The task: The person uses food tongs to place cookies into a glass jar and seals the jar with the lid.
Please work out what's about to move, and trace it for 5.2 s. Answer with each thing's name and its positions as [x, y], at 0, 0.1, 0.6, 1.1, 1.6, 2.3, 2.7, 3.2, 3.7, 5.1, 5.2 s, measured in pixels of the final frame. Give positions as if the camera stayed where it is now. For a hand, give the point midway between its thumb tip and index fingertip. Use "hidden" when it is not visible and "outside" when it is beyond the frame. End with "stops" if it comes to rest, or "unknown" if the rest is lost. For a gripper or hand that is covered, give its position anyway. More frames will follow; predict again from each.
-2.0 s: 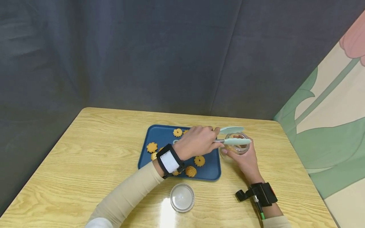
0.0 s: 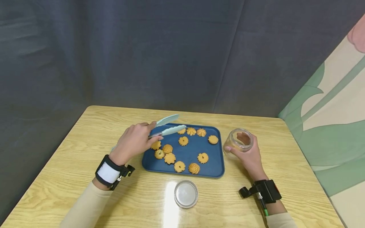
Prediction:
mint green food tongs: [160, 129] [155, 131] [144, 139] [142, 146] [143, 148] [145, 149] [145, 150] [147, 151] [147, 151] [165, 135] [167, 134]
flower-shaped butter cookie: [156, 145] [156, 145] [156, 145] [156, 145] [156, 145] [156, 145] [156, 143] [157, 143] [157, 143] [176, 128] [178, 127]
left hand: [164, 131] [158, 133] [148, 142] [145, 151] [147, 151] [148, 152] [149, 153] [150, 153] [150, 153] [168, 139] [170, 138]

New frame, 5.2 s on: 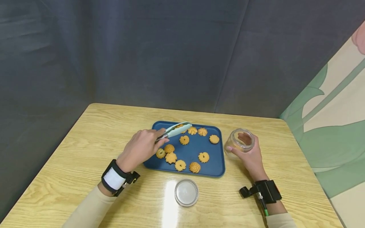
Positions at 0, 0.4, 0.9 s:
mint green food tongs: [168, 133] [182, 129] [201, 127]
flower-shaped butter cookie: [180, 127] [194, 123] [216, 123]
left hand: [171, 137] [185, 133] [204, 131]

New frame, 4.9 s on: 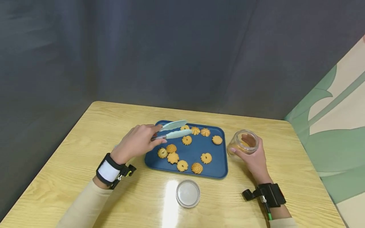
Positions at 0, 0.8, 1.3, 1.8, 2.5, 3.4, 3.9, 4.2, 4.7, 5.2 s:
mint green food tongs: hidden [158, 147] [158, 141] [158, 143] [157, 143] [158, 143] [157, 143] [157, 142] [162, 139] [167, 135]
swirl butter cookie: [171, 149] [171, 149] [170, 140] [170, 141] [170, 141] [170, 139] [170, 139] [170, 137] [174, 135] [179, 131]

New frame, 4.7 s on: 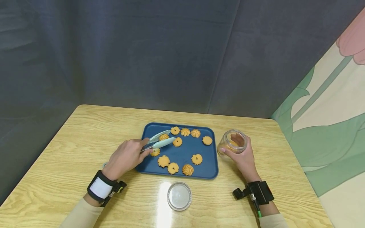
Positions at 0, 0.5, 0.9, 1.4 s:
mint green food tongs: [152, 142] [157, 138] [162, 135] [172, 133]
swirl butter cookie: [164, 137] [170, 133] [175, 130] [185, 128]
left hand: [155, 147] [160, 142] [166, 138] [176, 136]

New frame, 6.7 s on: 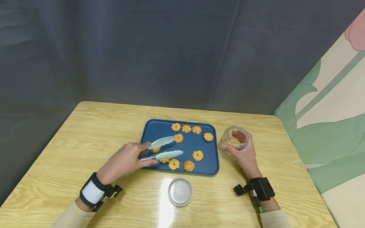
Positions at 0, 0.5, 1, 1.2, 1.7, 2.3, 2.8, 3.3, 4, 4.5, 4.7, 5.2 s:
mint green food tongs: [152, 151] [146, 161] [145, 161] [145, 161] [144, 160] [143, 157] [144, 156] [145, 151] [155, 144] [164, 140] [168, 137] [179, 133]
scalloped butter cookie: [164, 159] [164, 159] [164, 159] [164, 155] [162, 153] [160, 150] [161, 148] [163, 144] [173, 137] [182, 134] [185, 132] [197, 129]
left hand: [159, 153] [152, 162] [150, 163] [150, 162] [150, 161] [148, 159] [149, 158] [151, 153] [159, 146] [168, 143] [171, 140] [181, 136]

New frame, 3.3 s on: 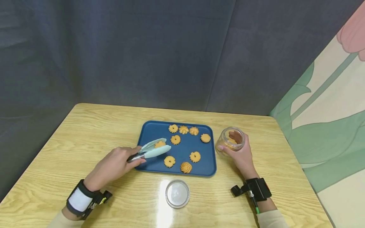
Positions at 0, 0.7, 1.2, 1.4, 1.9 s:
mint green food tongs: [143, 153] [152, 145] [161, 141] [165, 139] [176, 134]
scalloped butter cookie: [160, 145] [170, 139] [179, 135] [182, 133] [194, 130]
left hand: [148, 155] [156, 148] [165, 144] [168, 142] [179, 137]

